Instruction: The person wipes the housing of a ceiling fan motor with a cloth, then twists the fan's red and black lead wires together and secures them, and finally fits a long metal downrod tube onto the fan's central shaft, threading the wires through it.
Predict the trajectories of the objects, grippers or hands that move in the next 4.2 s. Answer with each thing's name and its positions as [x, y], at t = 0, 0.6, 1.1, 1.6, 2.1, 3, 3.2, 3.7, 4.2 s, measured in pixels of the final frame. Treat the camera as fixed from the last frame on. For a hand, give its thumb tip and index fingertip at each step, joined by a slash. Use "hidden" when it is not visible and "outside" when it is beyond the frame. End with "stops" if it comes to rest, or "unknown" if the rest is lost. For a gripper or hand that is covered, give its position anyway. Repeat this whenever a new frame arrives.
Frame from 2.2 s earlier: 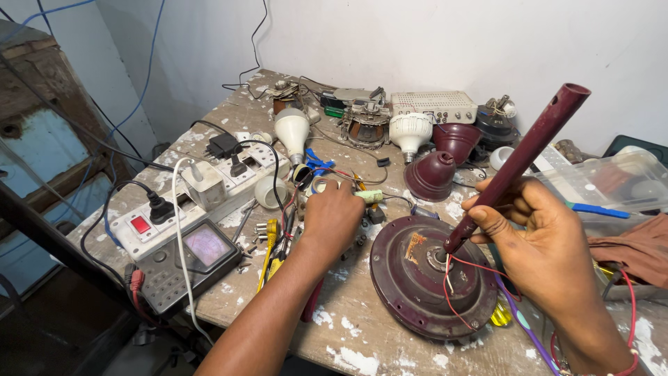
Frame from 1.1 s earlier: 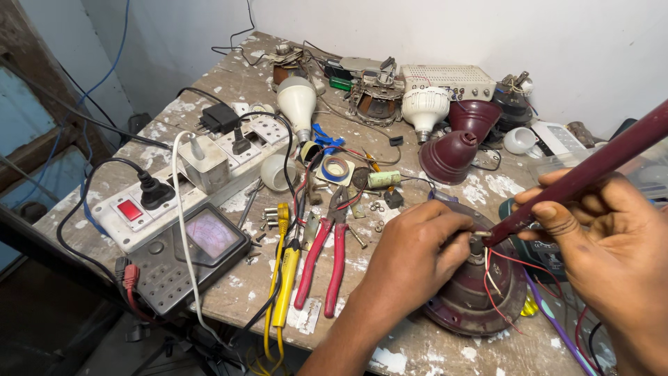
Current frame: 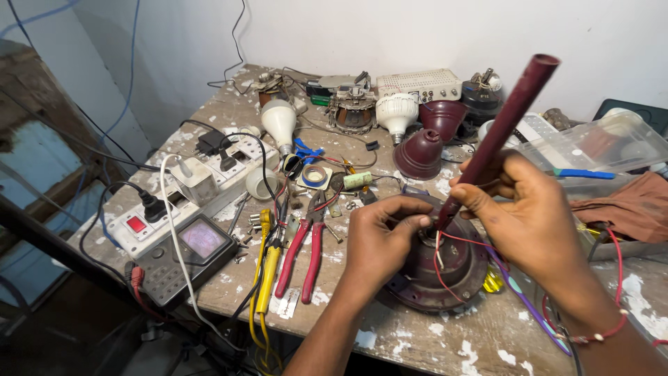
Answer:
maroon metal downrod tube: [495, 141] [512, 147] [493, 143] [486, 138] [485, 148] stops
left hand: [424, 221]/[427, 210] [414, 208]/[416, 195] [423, 213]/[417, 199] [436, 213]/[422, 208] [407, 220]/[405, 200] [327, 202]/[328, 199] [341, 203]/[352, 193] [341, 205]/[341, 204] [330, 204]/[330, 202]
right hand: [458, 190]/[466, 179] [430, 182]/[440, 166] [437, 193]/[438, 179] [444, 191]/[449, 178] [447, 200]/[447, 182] [465, 196]/[466, 180] [462, 201]/[463, 185] [459, 203]/[459, 187] [457, 192]/[460, 176]

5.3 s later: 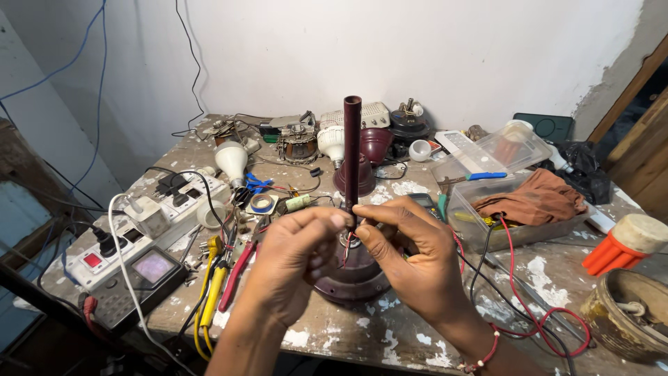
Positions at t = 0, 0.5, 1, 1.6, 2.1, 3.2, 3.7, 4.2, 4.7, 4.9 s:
left hand: [337, 220]/[343, 226] [346, 220]/[349, 214] [352, 233]/[340, 226] [356, 234]/[345, 228] [356, 236]/[347, 226] [253, 224]/[249, 228] [284, 224]/[279, 224] [274, 231]/[270, 230] [268, 233]/[265, 231] [267, 232]/[263, 228]
right hand: [362, 234]/[359, 213] [403, 228]/[397, 219] [380, 230]/[380, 227] [376, 229]/[375, 223] [368, 234]/[363, 227] [340, 249]/[332, 231] [328, 230]/[318, 219] [338, 225]/[332, 222] [336, 221]/[335, 215] [329, 199]/[329, 194]

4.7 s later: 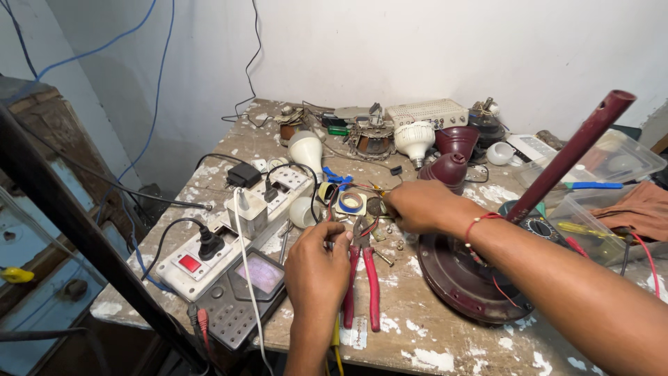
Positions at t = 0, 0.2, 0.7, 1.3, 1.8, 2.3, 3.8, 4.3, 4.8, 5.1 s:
maroon metal downrod tube: [559, 166] [559, 166] [559, 166] [559, 166] [559, 166] [559, 166] [497, 165] [480, 165] [493, 167] [458, 163]
small metal washer: hidden hidden [413, 225] [444, 216] [498, 216] hidden hidden hidden hidden hidden
left hand: [348, 233]/[341, 231] [350, 232]/[342, 227] [415, 234]/[411, 216] [430, 223]/[432, 212] [474, 218]/[477, 215] [454, 209]/[449, 201] [442, 251]/[426, 229] [430, 253]/[418, 233] [432, 251]/[421, 234] [414, 251]/[402, 239]
right hand: [402, 222]/[399, 215] [409, 200]/[406, 193] [421, 229]/[412, 229] [465, 233]/[452, 217] [520, 234]/[527, 209] [562, 222]/[565, 209] [456, 254]/[451, 243] [460, 249]/[461, 242] [460, 246]/[460, 241] [452, 243]/[454, 241]

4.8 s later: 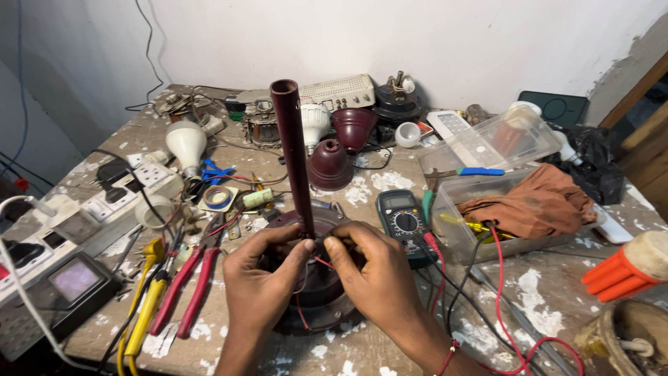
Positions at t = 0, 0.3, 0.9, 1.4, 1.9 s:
maroon metal downrod tube: [297, 162] [283, 155] [239, 168] [279, 170] [304, 154]
small metal bolt: hidden hidden [284, 249] [313, 258] [330, 237]
left hand: [308, 245]/[299, 227] [298, 245]/[289, 231] [265, 255]/[256, 242] [298, 262]/[289, 248] [319, 239]/[316, 228]
right hand: [326, 241]/[333, 235] [316, 238]/[326, 235] [297, 256]/[306, 242] [317, 273]/[326, 246] [341, 248]/[344, 232]

